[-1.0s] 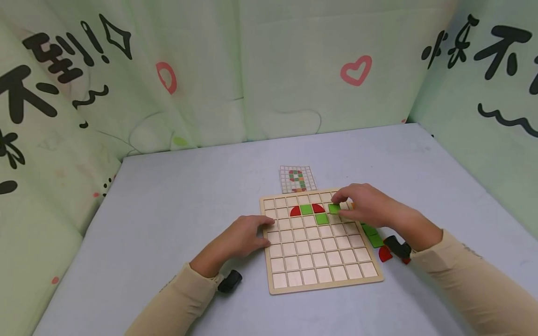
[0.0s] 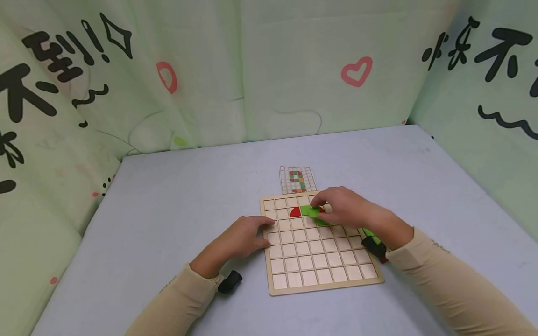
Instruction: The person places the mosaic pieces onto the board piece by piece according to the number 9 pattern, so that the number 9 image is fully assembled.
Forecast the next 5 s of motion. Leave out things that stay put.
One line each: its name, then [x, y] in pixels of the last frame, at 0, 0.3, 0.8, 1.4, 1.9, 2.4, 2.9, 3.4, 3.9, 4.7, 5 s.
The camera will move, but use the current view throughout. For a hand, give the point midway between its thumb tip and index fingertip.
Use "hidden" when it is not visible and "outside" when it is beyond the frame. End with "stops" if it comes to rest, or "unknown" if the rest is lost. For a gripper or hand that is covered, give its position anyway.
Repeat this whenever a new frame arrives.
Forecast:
green square tile: [314, 212] [308, 214] [304, 215] [301, 218] [299, 219] [299, 221] stops
right hand: [319, 213] [315, 214] [310, 216] [307, 217] stops

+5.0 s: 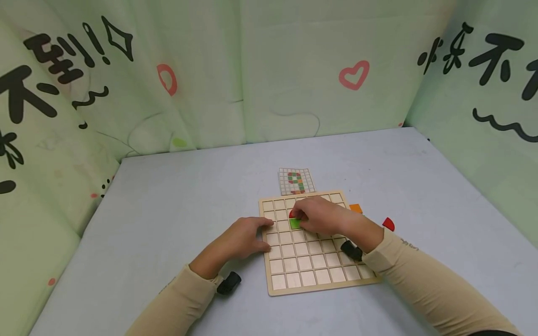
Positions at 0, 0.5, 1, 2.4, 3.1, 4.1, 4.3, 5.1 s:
right hand: [303, 219] [306, 217] [306, 216] [350, 203] [370, 209] [383, 222] [386, 222] [392, 223]

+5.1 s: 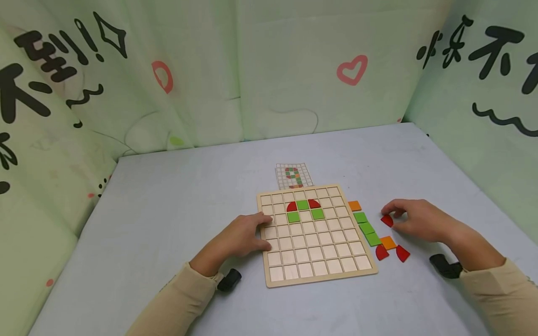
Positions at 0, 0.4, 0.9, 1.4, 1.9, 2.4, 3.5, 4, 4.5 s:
red quarter-circle tile: [387, 220] [387, 221] [383, 219] [380, 219] [379, 219] [379, 217] [360, 210] [343, 210] [329, 212]
right hand: [391, 219] [390, 219] [388, 219] [386, 217] [385, 219] [385, 217] [365, 210] [350, 210] [337, 211]

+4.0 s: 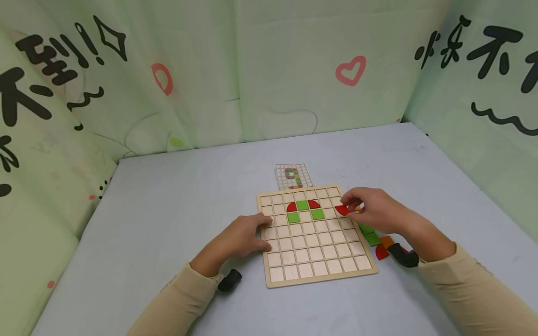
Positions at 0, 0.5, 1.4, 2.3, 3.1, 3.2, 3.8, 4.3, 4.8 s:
red quarter-circle tile: [342, 210] [328, 212] [309, 216] [298, 222] [297, 230] stops
right hand: [350, 210] [336, 211] [319, 215] [306, 221] [305, 228] stops

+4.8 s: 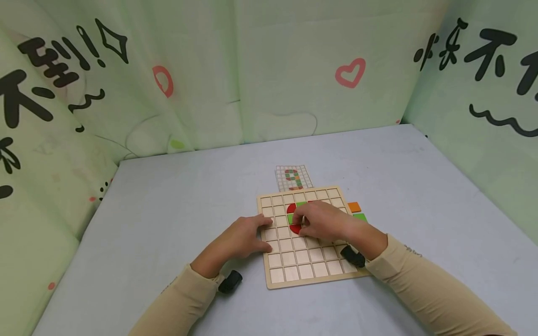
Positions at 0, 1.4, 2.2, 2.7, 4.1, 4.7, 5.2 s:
right hand: [304, 229] [301, 215] [335, 200] [356, 198] [358, 202] stops

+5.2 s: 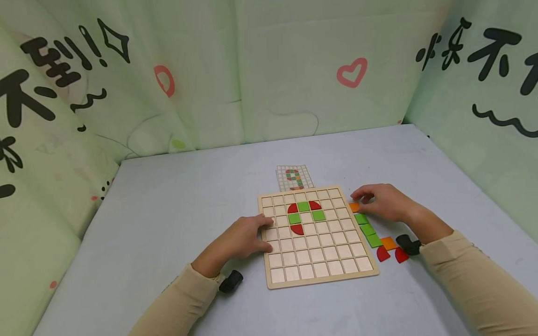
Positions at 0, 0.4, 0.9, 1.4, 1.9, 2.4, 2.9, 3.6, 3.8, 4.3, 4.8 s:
orange square tile: [355, 207] [355, 206] [354, 206] [354, 205] [354, 204] [354, 203] [355, 201] [340, 201] [334, 203] [323, 209] [315, 217]
right hand: [358, 203] [359, 203] [359, 203] [359, 202] [359, 202] [359, 200] [360, 198] [345, 199] [341, 201] [329, 209] [321, 215]

